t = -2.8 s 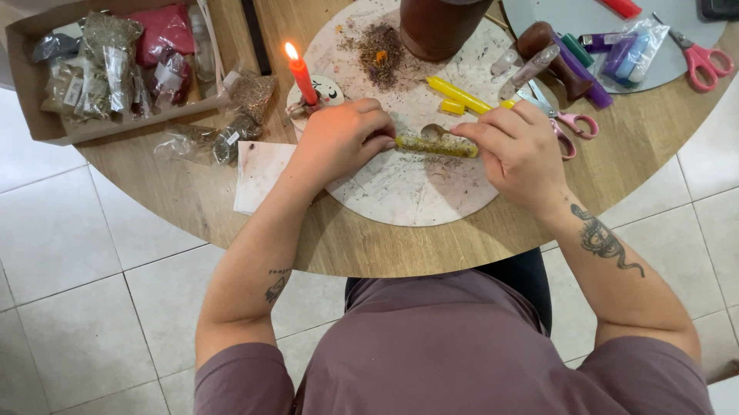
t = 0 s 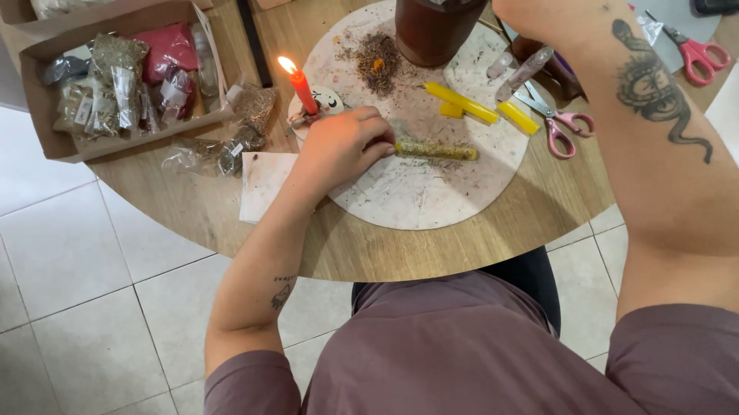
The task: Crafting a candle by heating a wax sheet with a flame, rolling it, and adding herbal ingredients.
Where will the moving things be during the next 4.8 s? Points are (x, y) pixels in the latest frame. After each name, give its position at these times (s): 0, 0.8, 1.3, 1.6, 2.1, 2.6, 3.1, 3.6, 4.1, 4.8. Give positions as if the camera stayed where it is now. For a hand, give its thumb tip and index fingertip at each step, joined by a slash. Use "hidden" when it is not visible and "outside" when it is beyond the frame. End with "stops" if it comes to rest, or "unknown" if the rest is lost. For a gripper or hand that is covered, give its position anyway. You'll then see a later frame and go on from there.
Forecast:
short yellow candle: (517, 118) (517, 118) (517, 118) (517, 118) (511, 120) (527, 112) (474, 117) (335, 87) (282, 87) (326, 94)
herb-coated yellow candle: (436, 151) (433, 149) (436, 149) (434, 151) (433, 153) (434, 154) (432, 153) (421, 152) (412, 153) (425, 153)
right hand: outside/(530, 7) (544, 80)/(552, 95) unknown

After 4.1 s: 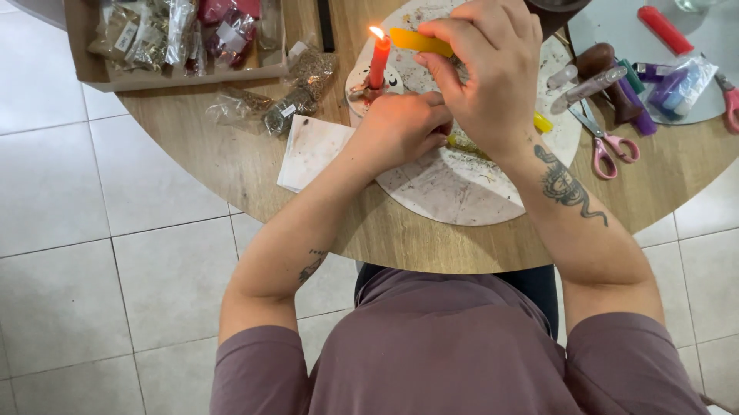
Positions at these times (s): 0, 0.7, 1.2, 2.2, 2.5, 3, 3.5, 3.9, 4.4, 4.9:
short yellow candle: (421, 43) (468, 58) (570, 137) (558, 154) (559, 154) (563, 154) stops
herb-coated yellow candle: (468, 146) (483, 149) (490, 150) stops
right hand: (418, 42)/(428, 27) (457, 67)/(467, 49) (567, 139)/(582, 130) (564, 149)/(568, 150) (564, 149)/(572, 149) (571, 149)/(574, 148) (572, 148)/(576, 149) stops

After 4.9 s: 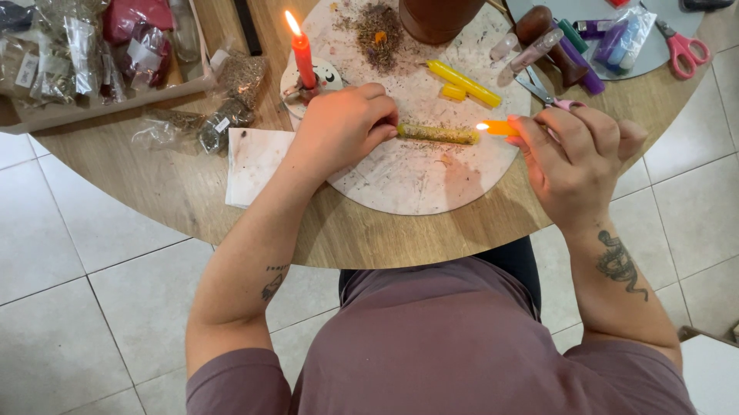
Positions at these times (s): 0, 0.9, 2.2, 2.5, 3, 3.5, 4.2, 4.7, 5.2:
short yellow candle: (503, 128) (500, 125) (500, 125) (500, 123) (496, 123) (493, 122) (491, 122) (488, 121) (483, 120)
right hand: (516, 118)/(518, 119) (513, 116)/(515, 117) (507, 117)/(513, 116) (502, 120)/(513, 114) (497, 123)/(510, 113) (492, 122)/(506, 112) (489, 125)/(503, 111) (486, 122)/(500, 110) (479, 122)/(495, 110)

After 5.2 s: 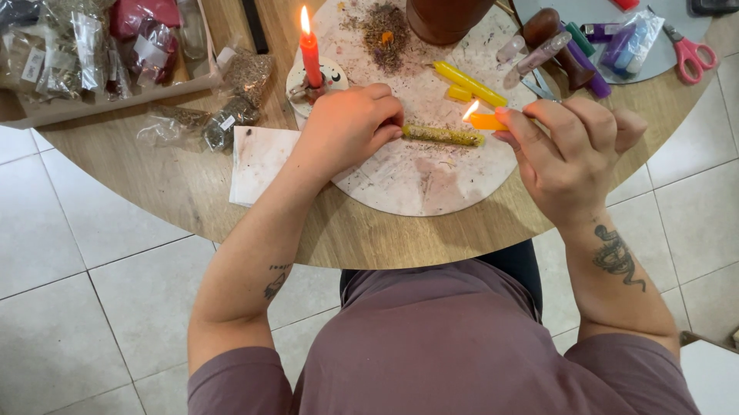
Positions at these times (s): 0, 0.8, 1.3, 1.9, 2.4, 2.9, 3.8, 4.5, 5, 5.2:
short yellow candle: (491, 122) (487, 121) (486, 120) (486, 119) (491, 119) (483, 119) (477, 117) (474, 114) stops
right hand: (486, 124)/(503, 113) (484, 124)/(499, 112) (485, 121)/(500, 111) (483, 121)/(500, 109) (488, 121)/(506, 108) (482, 118)/(497, 107) (475, 111)/(493, 105) (468, 112)/(491, 103) (468, 112)/(491, 103) (470, 102)/(491, 101)

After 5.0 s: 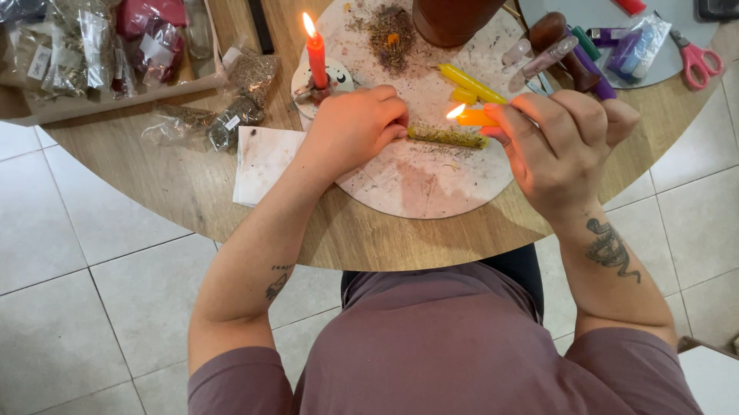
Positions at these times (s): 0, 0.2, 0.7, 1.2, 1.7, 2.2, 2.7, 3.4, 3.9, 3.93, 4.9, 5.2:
short yellow candle: (479, 118) (477, 115) (476, 116) (476, 116) (473, 114) (474, 113) (475, 103) (483, 79) (485, 82) (484, 84) (480, 92) (480, 92)
right hand: (474, 116)/(497, 107) (476, 106)/(498, 106) (480, 104)/(496, 106) (480, 99)/(496, 105) (481, 97)/(494, 104) (487, 100)/(493, 103) (489, 92)/(492, 91) (493, 81)/(497, 69) (498, 83)/(500, 78) (497, 84)/(500, 79) (492, 95)/(511, 82) (490, 95)/(511, 81)

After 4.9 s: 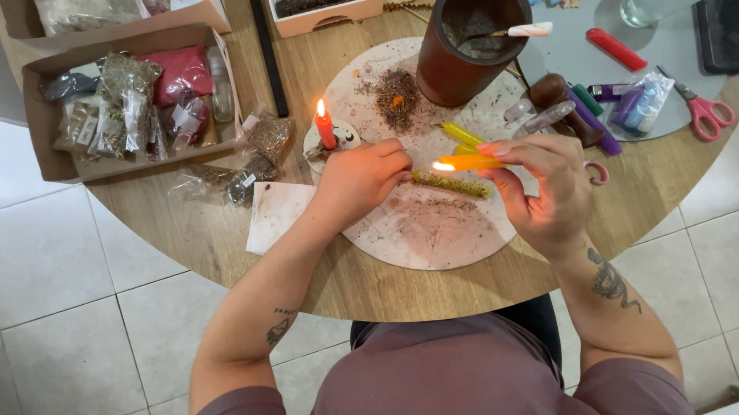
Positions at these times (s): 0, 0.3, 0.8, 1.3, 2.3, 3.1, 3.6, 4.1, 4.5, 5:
short yellow candle: (473, 163) (473, 163) (475, 165) (475, 162) (471, 160) (473, 161) (477, 161) (481, 162) (493, 166) (501, 168)
right hand: (485, 165)/(502, 157) (484, 165)/(501, 156) (486, 167)/(504, 159) (482, 164)/(502, 154) (480, 162)/(500, 152) (482, 159)/(507, 154) (488, 158)/(512, 154) (493, 160)/(518, 155) (503, 163)/(531, 161) (513, 165)/(541, 163)

